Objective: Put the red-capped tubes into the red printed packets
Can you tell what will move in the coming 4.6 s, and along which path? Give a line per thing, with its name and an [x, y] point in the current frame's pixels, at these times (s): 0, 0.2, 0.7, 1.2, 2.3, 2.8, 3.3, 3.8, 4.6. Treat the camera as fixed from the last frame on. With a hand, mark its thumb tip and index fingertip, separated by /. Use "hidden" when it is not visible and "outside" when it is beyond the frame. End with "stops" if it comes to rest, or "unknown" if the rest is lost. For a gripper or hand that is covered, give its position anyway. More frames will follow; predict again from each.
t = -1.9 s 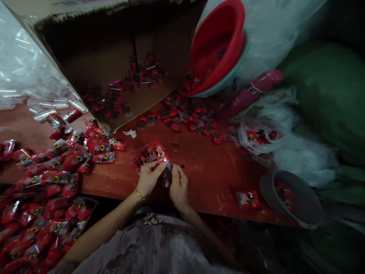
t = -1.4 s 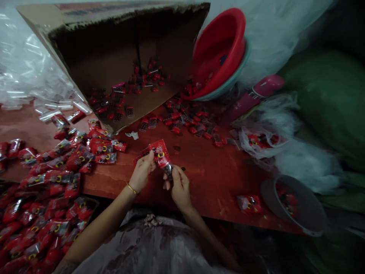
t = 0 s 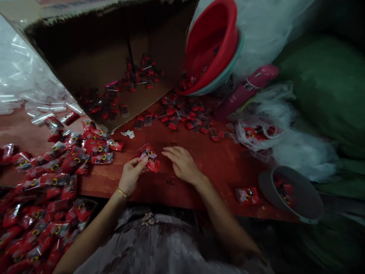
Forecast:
red printed packet: [151, 161] [152, 162] [152, 160] [154, 162] [152, 159] [153, 163] [156, 169] [157, 172] [188, 186]
red-capped tube: hidden hidden [181, 164] [169, 177] [158, 167] [159, 167] [160, 169] [161, 172] [183, 181]
left hand: [150, 160]/[149, 162] [149, 158]/[149, 161] [149, 157]/[147, 160] [150, 159]/[150, 162] [157, 160]/[157, 163] [160, 163]/[159, 166] [158, 163]/[160, 168] [160, 167]/[161, 172] [181, 180]/[181, 181]
right hand: [171, 162]/[160, 156] [181, 160]/[168, 157] [180, 170]/[180, 166] [168, 182]/[168, 188] [162, 172]/[158, 172] [163, 169]/[161, 173] [161, 173]/[157, 162] [160, 177]/[156, 166] [188, 179]/[178, 174]

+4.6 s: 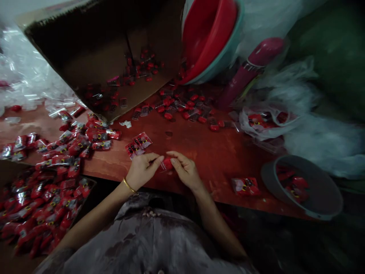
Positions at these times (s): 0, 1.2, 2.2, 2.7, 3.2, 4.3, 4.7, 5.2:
red printed packet: [165, 164] [170, 163] [170, 163] [111, 148] [51, 133] stops
red-capped tube: [168, 163] [176, 161] [169, 160] hidden hidden hidden hidden hidden
red-capped tube: hidden hidden hidden hidden hidden [149, 117] [158, 136] [124, 131]
red tube cap: hidden hidden hidden hidden hidden [150, 112] [161, 129] [125, 127]
bunch of red-capped tubes: [182, 106] [182, 106] [182, 106] [182, 106] [176, 105] [184, 118] stops
left hand: [165, 161]/[166, 162] [173, 156]/[174, 158] [170, 160]/[171, 160] unknown
right hand: [172, 160]/[165, 157] [173, 164]/[172, 156] [172, 157]/[167, 157] [172, 143]/[169, 144] [152, 98]/[159, 91] [147, 127]/[153, 107] [154, 147]/[161, 124] [141, 108]/[139, 107]

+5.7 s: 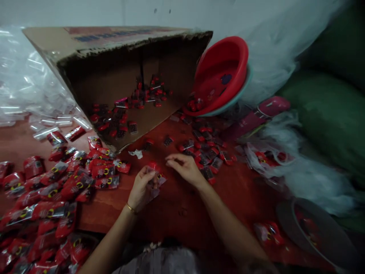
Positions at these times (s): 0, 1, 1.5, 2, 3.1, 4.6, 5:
red-capped tube: [152, 172] [194, 209] [200, 213] [191, 203] [192, 197] [190, 197] [189, 196]
red tube cap: [154, 167] [199, 207] [205, 206] [194, 194] [197, 192] [195, 191] [193, 191]
left hand: [157, 171]/[154, 172] [200, 219]/[195, 215] [208, 227]/[200, 218] [198, 208]/[192, 205] [194, 211]/[193, 193] [199, 204]/[194, 199] [200, 207]/[193, 200]
right hand: [166, 160]/[163, 159] [206, 195]/[197, 198] [219, 183]/[208, 186] [204, 198]/[195, 195] [193, 207]/[196, 184] [265, 172]/[274, 172] [238, 183]/[238, 179]

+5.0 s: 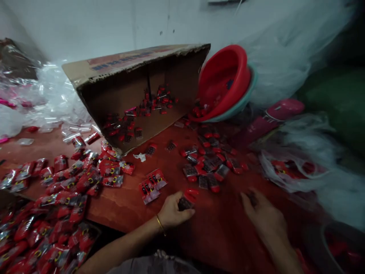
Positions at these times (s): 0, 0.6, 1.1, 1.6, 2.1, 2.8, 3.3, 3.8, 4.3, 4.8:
red-capped tube: [186, 201] [185, 199] [192, 207] [202, 238] [198, 248] [213, 235] [232, 228] [225, 204] [223, 204] [221, 205]
clear capless tube: [252, 198] [216, 204] [217, 203] [217, 203] [217, 203] [217, 203] [217, 203] hidden hidden hidden
red tube cap: [191, 196] [190, 193] [199, 200] [208, 240] [206, 249] [251, 243] [261, 248] [290, 200] [287, 195] [241, 203]
left hand: [196, 213]/[191, 206] [192, 208]/[191, 201] [195, 220]/[195, 212] [197, 243]/[195, 239] [205, 259]/[201, 255] [213, 237]/[215, 242] [233, 231]/[231, 233] [224, 208]/[223, 187] [223, 208]/[226, 205] [224, 211]/[224, 207]
right hand: [244, 193]/[247, 190] [210, 201]/[214, 191] [200, 207]/[198, 193] [199, 237]/[202, 237] [199, 238]/[206, 250] [253, 227]/[252, 246] [240, 234]/[239, 223] [277, 194]/[284, 194] [271, 188]/[282, 190] [234, 204]/[227, 195]

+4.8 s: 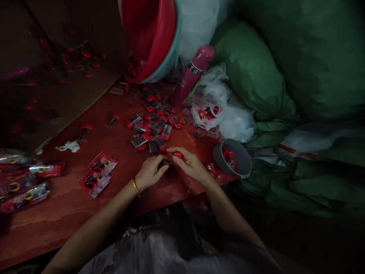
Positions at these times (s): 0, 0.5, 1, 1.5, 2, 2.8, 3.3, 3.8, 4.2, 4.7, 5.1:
red-capped tube: [166, 162] [168, 169] [165, 171] [165, 171] [141, 171] [137, 168] [134, 165] [134, 165] [134, 165] [136, 169] [135, 170]
red printed packet: hidden hidden hidden hidden [88, 169] [106, 164] [106, 175] [120, 152] [111, 166] [109, 175] [109, 171]
red tube cap: [178, 155] [171, 167] [167, 171] [168, 170] [144, 165] [137, 163] [131, 160] [131, 160] [131, 160] [135, 163] [138, 166]
left hand: [168, 166]/[169, 162] [169, 172]/[167, 171] [165, 174]/[165, 174] [165, 174]/[168, 170] [113, 172]/[113, 162] [102, 171]/[105, 156] [104, 175]/[109, 171] [109, 161]/[104, 151] [110, 176]/[115, 176] [105, 176]/[107, 176] [103, 170]/[105, 174]
right hand: [174, 157]/[169, 151] [168, 171]/[160, 160] [162, 175]/[157, 161] [163, 174]/[169, 151] [144, 171]/[146, 170] [105, 171]/[107, 165] [111, 172]/[115, 185] [126, 153]/[128, 165] [116, 169]/[114, 178] [144, 166]/[129, 163] [136, 171]/[147, 166]

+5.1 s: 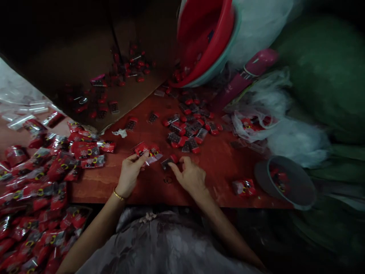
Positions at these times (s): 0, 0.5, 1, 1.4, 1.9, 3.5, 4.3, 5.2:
red-capped tube: [170, 161] [175, 159] [168, 174] [167, 174] [167, 173] [163, 161] [171, 163] [168, 163]
red printed packet: [152, 155] [151, 157] [154, 159] [155, 158] [156, 161] [154, 147] [159, 153] [165, 164]
red tube cap: [174, 158] [172, 158] [162, 170] [161, 170] [162, 170] hidden hidden hidden
left hand: [149, 153]/[147, 158] [150, 153]/[145, 160] [154, 154]/[153, 161] [157, 154]/[156, 162] [159, 155]/[158, 163] [159, 156]/[160, 163] [171, 157]/[170, 166] [173, 169]/[173, 166]
right hand: [170, 163]/[179, 162] [178, 163]/[179, 155] [173, 178]/[169, 176] [172, 175]/[168, 175] [172, 174]/[166, 174] [165, 166]/[161, 163] [173, 168]/[169, 167] [179, 168]/[174, 164]

